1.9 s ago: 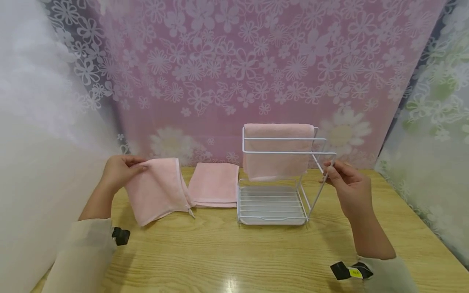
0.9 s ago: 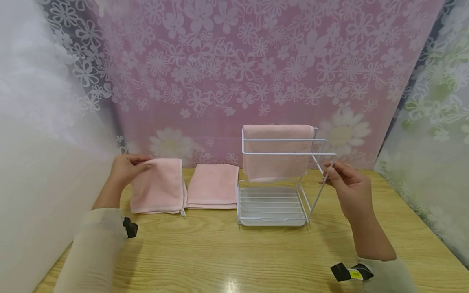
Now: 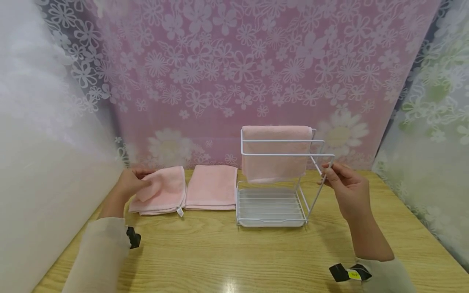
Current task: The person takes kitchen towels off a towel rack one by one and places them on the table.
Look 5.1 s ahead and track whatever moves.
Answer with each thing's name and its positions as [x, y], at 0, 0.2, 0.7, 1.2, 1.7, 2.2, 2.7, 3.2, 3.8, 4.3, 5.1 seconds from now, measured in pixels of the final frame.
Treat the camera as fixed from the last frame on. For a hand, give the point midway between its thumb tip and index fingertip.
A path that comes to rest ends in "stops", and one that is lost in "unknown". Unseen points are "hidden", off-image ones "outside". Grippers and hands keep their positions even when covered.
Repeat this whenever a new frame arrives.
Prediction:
left hand: [159, 177] [157, 179] [145, 179] [155, 173] [156, 172] [157, 167] [157, 174] [164, 182] [174, 178] [180, 174] [192, 168]

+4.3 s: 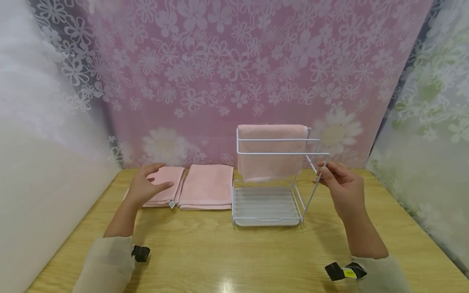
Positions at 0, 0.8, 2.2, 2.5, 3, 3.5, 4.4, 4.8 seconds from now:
left hand: [176, 173] [187, 167] [222, 157] [227, 154] [232, 147] [237, 136] [253, 127] [257, 127]

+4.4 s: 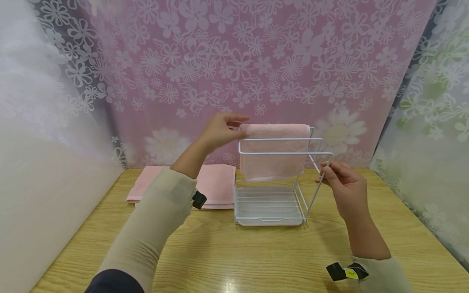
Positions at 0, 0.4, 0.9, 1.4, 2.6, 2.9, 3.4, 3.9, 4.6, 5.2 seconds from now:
pink kitchen towel: [274, 151] [274, 151] [274, 151] [274, 150] [260, 137] [256, 134] [243, 127] [224, 129] [184, 145] [182, 166]
left hand: [255, 127] [259, 127] [264, 129] [264, 127] [251, 111] [244, 109] [220, 108] [200, 109] [173, 113] [178, 131]

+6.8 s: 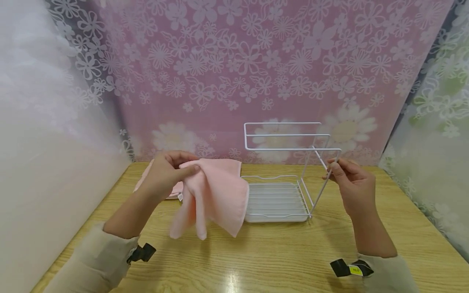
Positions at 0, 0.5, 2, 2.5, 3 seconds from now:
pink kitchen towel: [210, 198] [211, 212] [182, 223] [174, 219] [173, 221]
left hand: [206, 165] [199, 180] [173, 204] [172, 196] [170, 199]

